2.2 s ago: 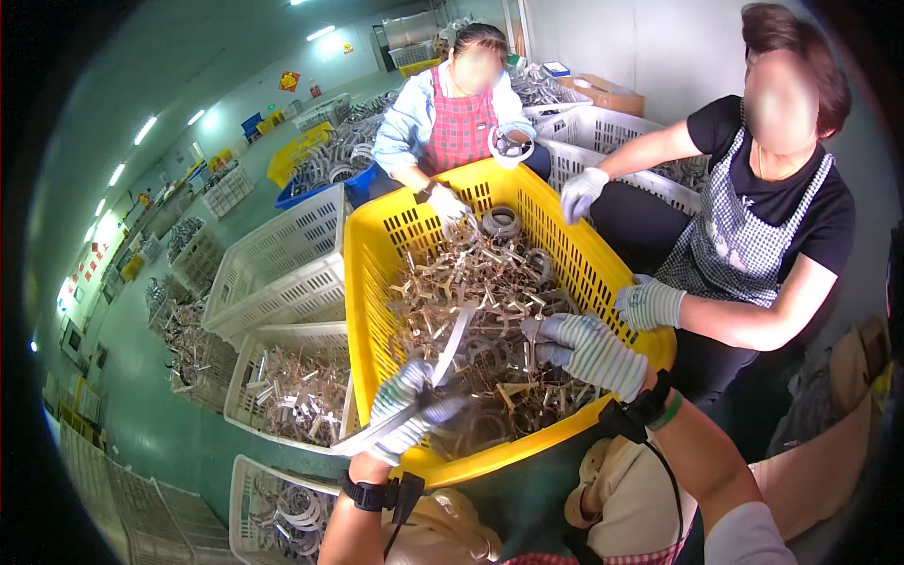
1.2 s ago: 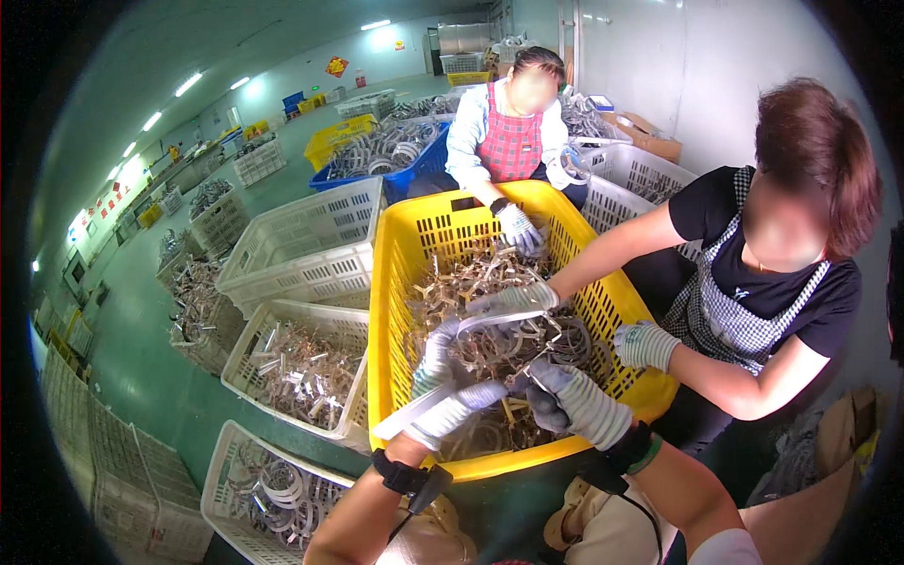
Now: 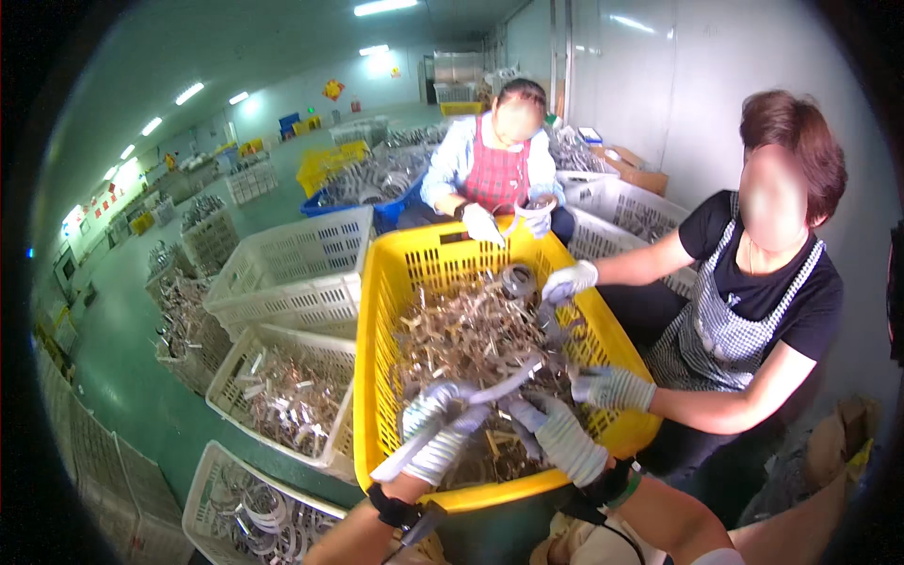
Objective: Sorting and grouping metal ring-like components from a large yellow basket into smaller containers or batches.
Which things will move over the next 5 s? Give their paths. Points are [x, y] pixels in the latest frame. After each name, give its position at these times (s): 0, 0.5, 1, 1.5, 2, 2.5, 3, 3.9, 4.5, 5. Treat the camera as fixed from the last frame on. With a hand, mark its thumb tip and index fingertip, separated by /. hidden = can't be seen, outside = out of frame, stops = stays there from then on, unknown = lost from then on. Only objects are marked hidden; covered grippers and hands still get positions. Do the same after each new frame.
metal clip rack with rings: [508, 386] [509, 402] [508, 392] [506, 395] [503, 397] [506, 395] [502, 394] [528, 418] [542, 404] [590, 368]
bunch of grey metal rings: [404, 455] [407, 464] [407, 453] [396, 456] [394, 455] [396, 456] [399, 455] [465, 461] [462, 441] [503, 407]
left hand: [483, 412]/[476, 401] [492, 430]/[484, 405] [486, 423]/[467, 375] [484, 432]/[469, 385] [482, 433]/[470, 403] [485, 426]/[473, 400] [476, 428]/[471, 417] [527, 502]/[522, 512] [507, 473]/[515, 461] [482, 439]/[493, 424]
right hand: [512, 403]/[510, 417] [510, 421]/[510, 428] [525, 410]/[508, 423] [530, 408]/[509, 430] [528, 411]/[509, 432] [531, 403]/[509, 426] [522, 410]/[500, 429] [507, 454]/[484, 429] [512, 452]/[493, 426] [550, 391]/[539, 372]

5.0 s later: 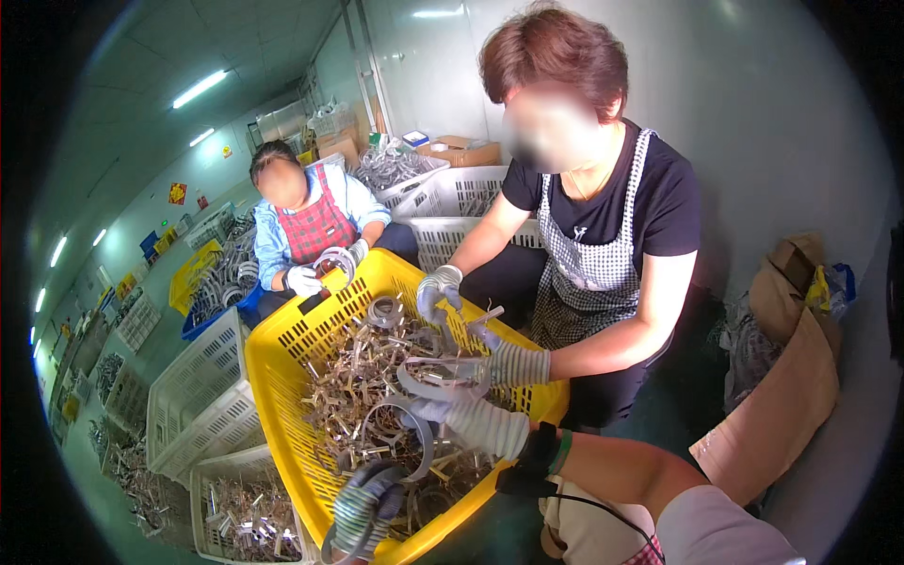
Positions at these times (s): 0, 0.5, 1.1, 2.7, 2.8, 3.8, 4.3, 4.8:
metal clip rack with rings: [445, 379] [440, 399] [403, 438] [386, 439] [385, 440] [380, 437] [377, 431] [381, 426]
bunch of grey metal rings: [388, 449] [327, 459] [314, 506] [310, 525] [308, 525] [324, 528] [331, 532] [325, 525]
left hand: [387, 485]/[387, 468] [318, 464]/[323, 458] [337, 478]/[336, 469] [349, 467]/[326, 439] [348, 468]/[324, 439] [390, 487]/[330, 433] [379, 479]/[342, 442] [360, 465]/[336, 439]
right hand: [416, 419]/[401, 405] [444, 417]/[431, 404] [429, 446]/[419, 424] [410, 435]/[420, 455] [410, 438]/[421, 459] [413, 446]/[408, 462] stops

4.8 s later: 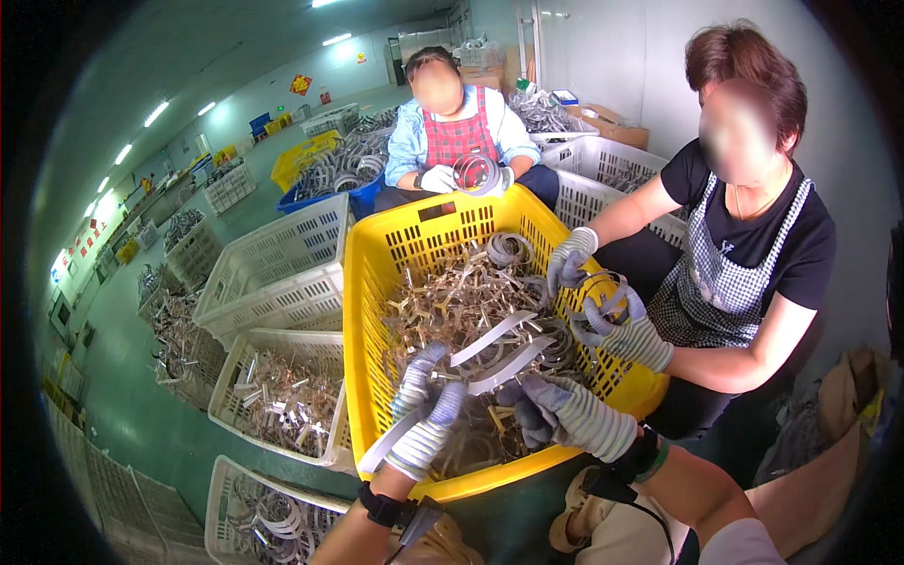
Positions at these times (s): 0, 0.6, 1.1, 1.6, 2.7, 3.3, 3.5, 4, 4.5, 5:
metal clip rack with rings: [503, 355] [521, 389] [532, 376] [523, 355] [540, 317] [507, 376] [494, 374] [493, 378] stops
bunch of grey metal rings: [390, 439] [461, 453] [475, 427] [454, 427] [489, 401] [373, 420] [368, 439] [368, 446] [367, 452] [379, 468]
left hand: [461, 388]/[444, 351] [537, 492]/[540, 497] [537, 471]/[543, 460] [487, 405]/[490, 388] [476, 441]/[493, 427] [417, 383]/[432, 373] [434, 398]/[440, 384] [432, 399]/[438, 383] [423, 388]/[432, 383] [445, 407]/[447, 394]
right hand: [529, 386]/[509, 403] [507, 449]/[484, 432] [516, 438]/[489, 414] [531, 391]/[514, 367] [538, 381]/[516, 356] [546, 404]/[544, 388] [541, 403]/[543, 387] [546, 401]/[544, 383] [548, 407]/[544, 387] [545, 410]/[539, 390]

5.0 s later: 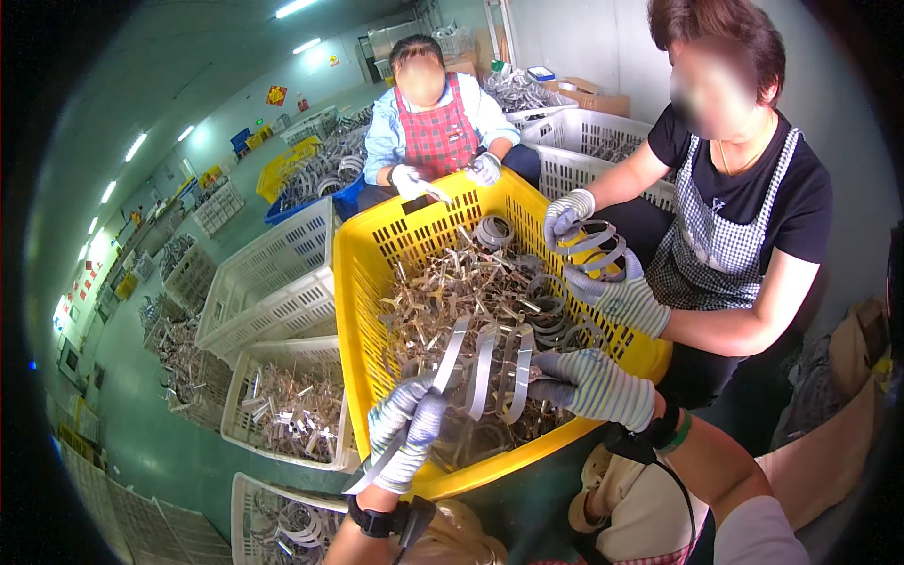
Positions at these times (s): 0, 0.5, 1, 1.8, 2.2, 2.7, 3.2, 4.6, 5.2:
metal clip rack with rings: [487, 370] [487, 367] [482, 361] [499, 313] [482, 282] [211, 515] [269, 517] hidden hidden
bunch of grey metal rings: [374, 468] [366, 461] [378, 456] [376, 443] [413, 421] outside outside hidden hidden
left hand: [433, 400]/[435, 387] [435, 409]/[428, 399] [435, 403]/[429, 395] [432, 389]/[425, 368] [494, 386]/[497, 361] [256, 531]/[249, 525] outside [353, 275]/[360, 271] [409, 345]/[419, 349]
right hand: [537, 394]/[530, 373] [537, 390]/[524, 380] [533, 378]/[514, 365] [525, 364]/[512, 360] [507, 354]/[486, 355] [532, 340]/[512, 342] [512, 351]/[499, 353] [543, 309]/[518, 317] [551, 296]/[525, 308]

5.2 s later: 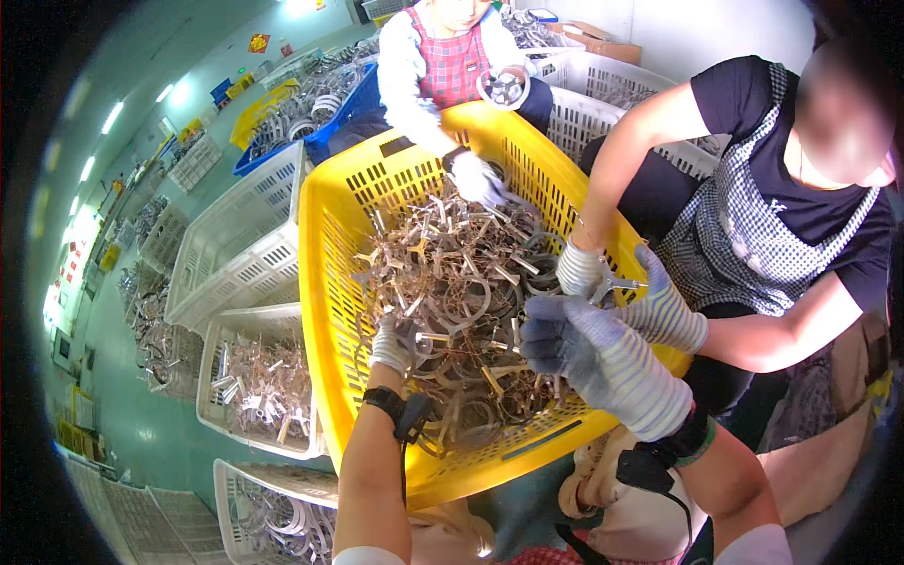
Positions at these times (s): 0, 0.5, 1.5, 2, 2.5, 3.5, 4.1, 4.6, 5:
bunch of grey metal rings: hidden [343, 320] [390, 335] [421, 336] [370, 336] [451, 371] [463, 388] [482, 401] [505, 375]
three-pronged metal clip rack: [428, 339] [444, 328] [554, 307] [567, 313] [527, 294] [522, 329] [535, 338] [543, 335] [572, 320]
left hand: [388, 313]/[399, 318] [394, 261]/[405, 260] [450, 374]/[450, 378] [450, 360]/[454, 344] [441, 358]/[445, 350] [440, 376]/[439, 329] [435, 386]/[419, 339] [446, 437]/[465, 371] [451, 384]/[454, 357]
right hand: [578, 302]/[539, 313] [503, 358]/[499, 342] [561, 347]/[555, 338] [551, 344]/[551, 336] [562, 341]/[563, 333] [516, 335]/[531, 330] [510, 375]/[499, 364] [517, 371]/[500, 332] [534, 344]/[523, 331]

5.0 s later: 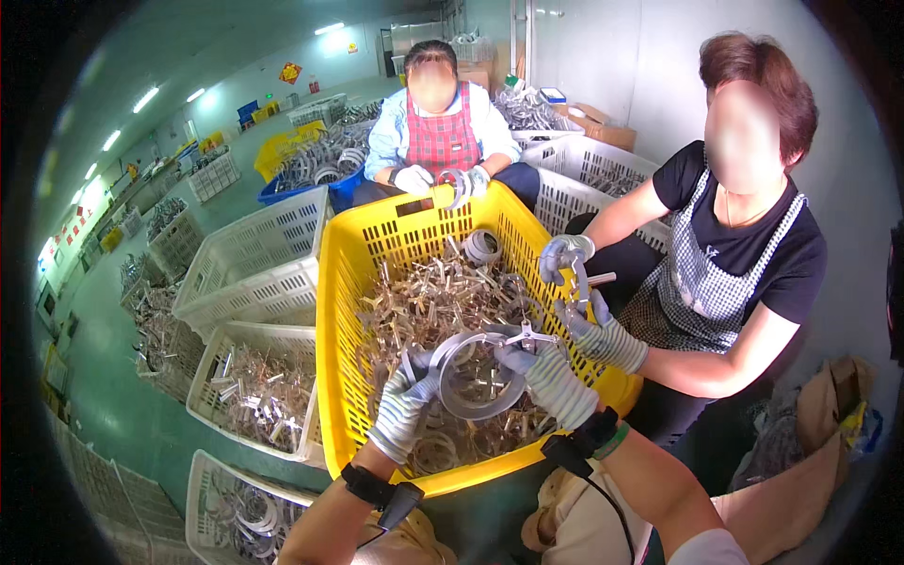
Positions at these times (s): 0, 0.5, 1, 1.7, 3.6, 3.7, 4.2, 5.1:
bunch of grey metal rings: [477, 374] [474, 379] [441, 381] [457, 374] [433, 370] [432, 368] [420, 407] [427, 381]
three-pronged metal clip rack: [528, 336] [527, 338] [523, 336] [501, 348] [477, 363] [465, 380] [462, 399] [487, 386]
left hand: [437, 376]/[441, 360] [434, 380]/[449, 369] [426, 376]/[432, 366] [429, 374]/[435, 372] [416, 357]/[437, 349] [398, 357]/[427, 354] [387, 362]/[451, 365] [432, 370]/[446, 361]
right hand: [500, 351]/[493, 344] [493, 348]/[485, 340] [507, 339]/[496, 315] [482, 359]/[476, 328] [462, 371]/[454, 354] [455, 385]/[448, 372] [442, 427]/[428, 405] [471, 409]/[459, 393]

